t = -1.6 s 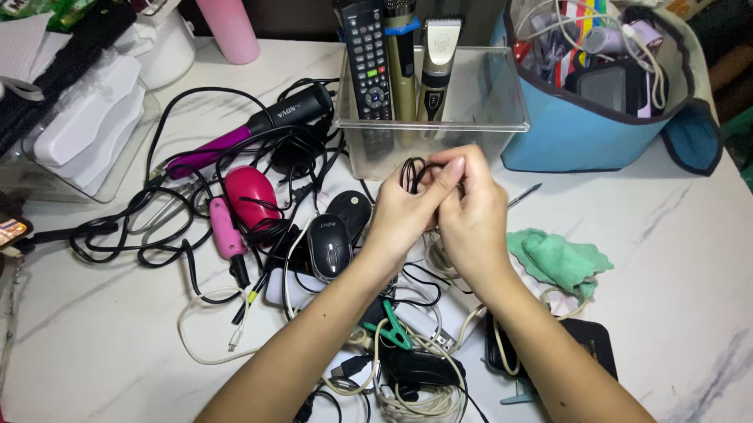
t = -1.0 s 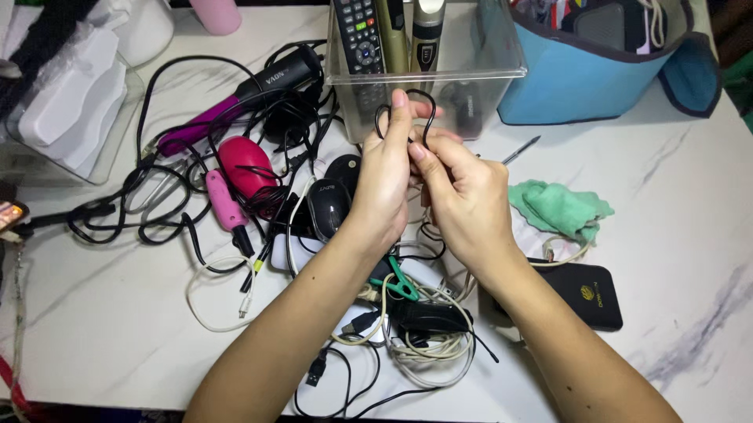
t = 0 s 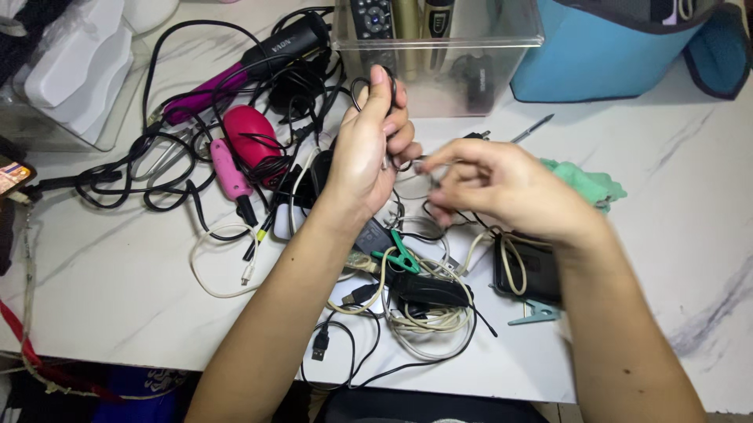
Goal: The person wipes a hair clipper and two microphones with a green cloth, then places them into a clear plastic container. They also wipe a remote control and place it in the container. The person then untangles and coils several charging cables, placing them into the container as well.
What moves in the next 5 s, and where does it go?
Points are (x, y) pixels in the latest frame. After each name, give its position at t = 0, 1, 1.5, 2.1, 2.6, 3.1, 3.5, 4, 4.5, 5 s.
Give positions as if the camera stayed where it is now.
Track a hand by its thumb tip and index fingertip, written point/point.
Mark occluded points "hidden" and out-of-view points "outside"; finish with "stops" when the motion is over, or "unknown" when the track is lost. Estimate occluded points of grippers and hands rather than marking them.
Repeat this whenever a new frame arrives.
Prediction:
black USB cable: (379, 100) (401, 114) (401, 109) (414, 111) (396, 111) (390, 112) (354, 96) (449, 147) (487, 150) (475, 136)
left hand: (369, 69)/(396, 101) (403, 72)/(421, 117) (417, 90)/(446, 115) (429, 97)/(441, 131) (416, 81)/(425, 130) (402, 77)/(427, 119) (362, 60)/(388, 101) (435, 106)/(455, 119) (457, 134)/(470, 162) (458, 137)/(458, 167)
right hand: (436, 192)/(422, 179) (480, 115)/(479, 100) (419, 153)/(427, 140) (459, 144)/(460, 130) (500, 110)/(501, 100) (420, 162)/(420, 133) (443, 166)/(437, 150) (438, 170)/(445, 114) (462, 161)/(465, 142) (471, 151)/(473, 119)

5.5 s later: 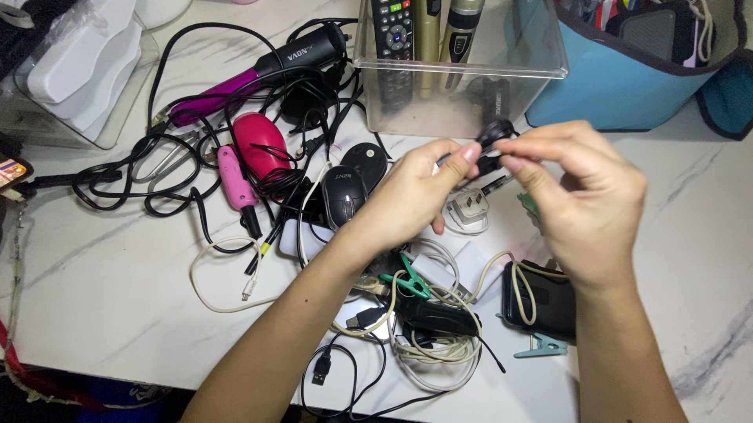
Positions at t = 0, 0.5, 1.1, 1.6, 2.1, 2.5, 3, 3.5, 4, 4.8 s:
black USB cable: (488, 143) (500, 183) (503, 179) (480, 151) (471, 118) (480, 128) (501, 176) (497, 149) (482, 150) (451, 159)
left hand: (474, 151)/(475, 168) (496, 176)/(498, 185) (496, 161)/(501, 167) (461, 134)/(457, 150) (444, 117)/(448, 119) (441, 117)/(450, 149) (473, 153)/(467, 167) (462, 136)/(460, 145) (501, 181)/(471, 149) (462, 176)/(471, 161)
right hand: (510, 158)/(510, 145) (510, 164)/(510, 154) (514, 150)/(555, 130) (523, 157)/(579, 140) (478, 168)/(480, 159) (474, 173)/(461, 162) (472, 193)/(482, 132) (480, 174)/(488, 154) (478, 179)/(478, 163) (461, 185)/(458, 190)

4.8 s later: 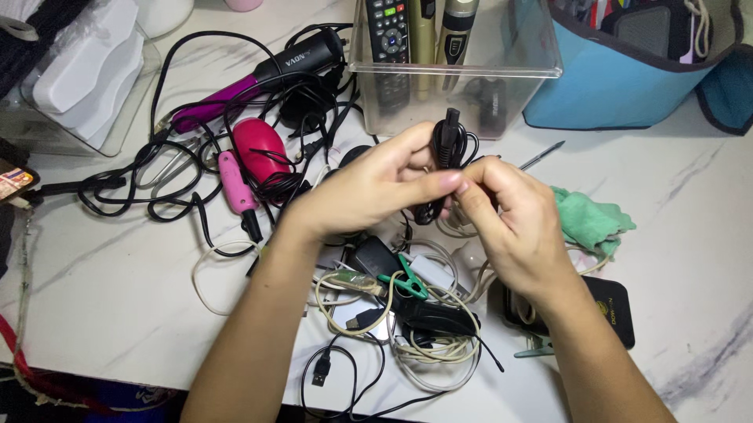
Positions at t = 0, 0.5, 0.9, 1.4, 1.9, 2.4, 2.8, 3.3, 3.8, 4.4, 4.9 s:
black USB cable: (447, 159) (440, 173) (453, 162) (439, 192) (476, 138) (448, 162) (445, 176) (451, 152) (453, 163) (474, 140) (458, 161)
left hand: (458, 175)/(468, 160) (424, 176)/(451, 160) (431, 149)/(446, 150) (443, 171)/(451, 169) (452, 184)/(461, 151) (434, 136)/(444, 114) (437, 169)/(455, 157) (449, 163)/(457, 160) (455, 172)/(458, 160) (457, 175)/(469, 146) (424, 145)/(435, 122)
right hand: (458, 185)/(456, 189) (473, 170)/(463, 184) (467, 174)/(475, 173) (467, 176)/(457, 188) (481, 164)/(486, 172) (469, 171)/(464, 180) (465, 176)/(456, 187) (469, 164)/(474, 166) (481, 161)/(473, 180) (476, 162)/(484, 165) (475, 163)/(472, 171)

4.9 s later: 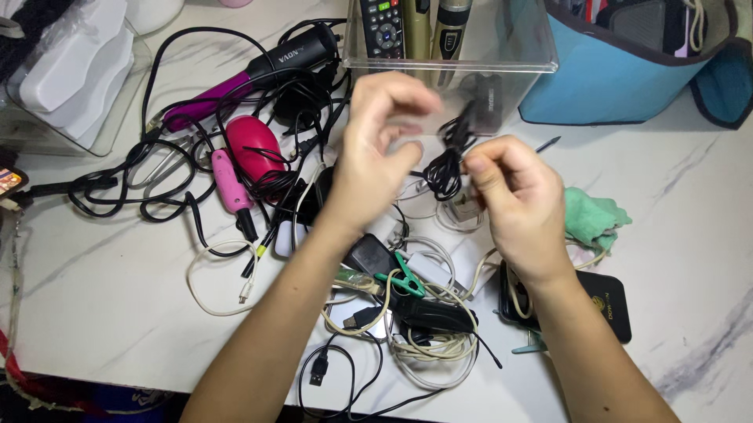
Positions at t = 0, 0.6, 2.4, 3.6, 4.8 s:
black USB cable: (452, 159) (460, 181) (534, 8) (453, 105) (453, 105)
white charging cable: (447, 223) (447, 223) (447, 223) (418, 194) (472, 94)
left hand: (417, 143)/(428, 121) (447, 191)/(449, 186) (428, 155)/(404, 87) (412, 179)/(419, 171) (401, 110)/(416, 136)
right hand: (469, 161)/(466, 169) (475, 156)/(468, 168) outside (447, 239)/(441, 221) (558, 153)/(557, 111)

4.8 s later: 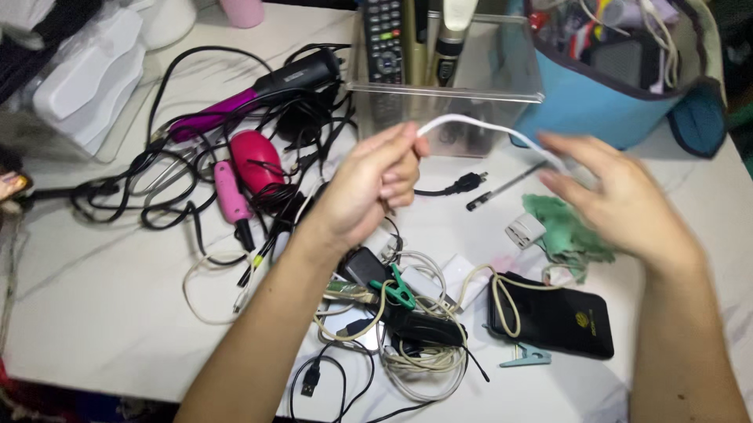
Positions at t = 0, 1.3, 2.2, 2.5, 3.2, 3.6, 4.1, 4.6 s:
white charging cable: (471, 121) (426, 87) (503, 134) (497, 139) (489, 181) (413, 104) (441, 121) (381, 168)
left hand: (404, 132)/(417, 156) (350, 99)/(394, 99) (439, 182)/(429, 219) (431, 157)/(423, 213) (466, 190)/(460, 217) (302, 85)/(299, 132) (390, 119)/(405, 160) (366, 103)/(385, 128)
right hand: (547, 178)/(547, 139) (517, 129)/(514, 110) (580, 90)/(586, 91) (586, 95)/(580, 86) (512, 175)/(504, 172) (609, 179)/(595, 161) (522, 170)/(554, 65) (394, 229)/(398, 224)

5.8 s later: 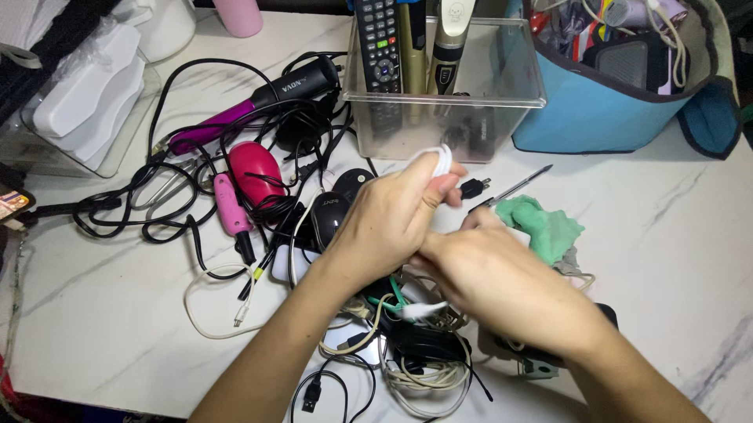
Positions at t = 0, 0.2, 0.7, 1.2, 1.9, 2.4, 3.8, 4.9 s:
white charging cable: (438, 161) (460, 207) (469, 197) (457, 168) (465, 212) (457, 185) (442, 177) (447, 169)
left hand: (446, 177)/(450, 171) (457, 200)/(447, 217) (451, 172)/(454, 213) (428, 152)/(433, 195) (450, 181)/(440, 220) (444, 169)/(442, 192) (397, 136)/(406, 186) (422, 148)/(421, 181)
right hand: (425, 270)/(424, 266) (490, 219)/(482, 221) (498, 186)/(482, 164) (457, 188)/(446, 173) (481, 170)/(482, 154) (473, 169)/(468, 162) (496, 180)/(492, 151) (460, 183)/(452, 166)

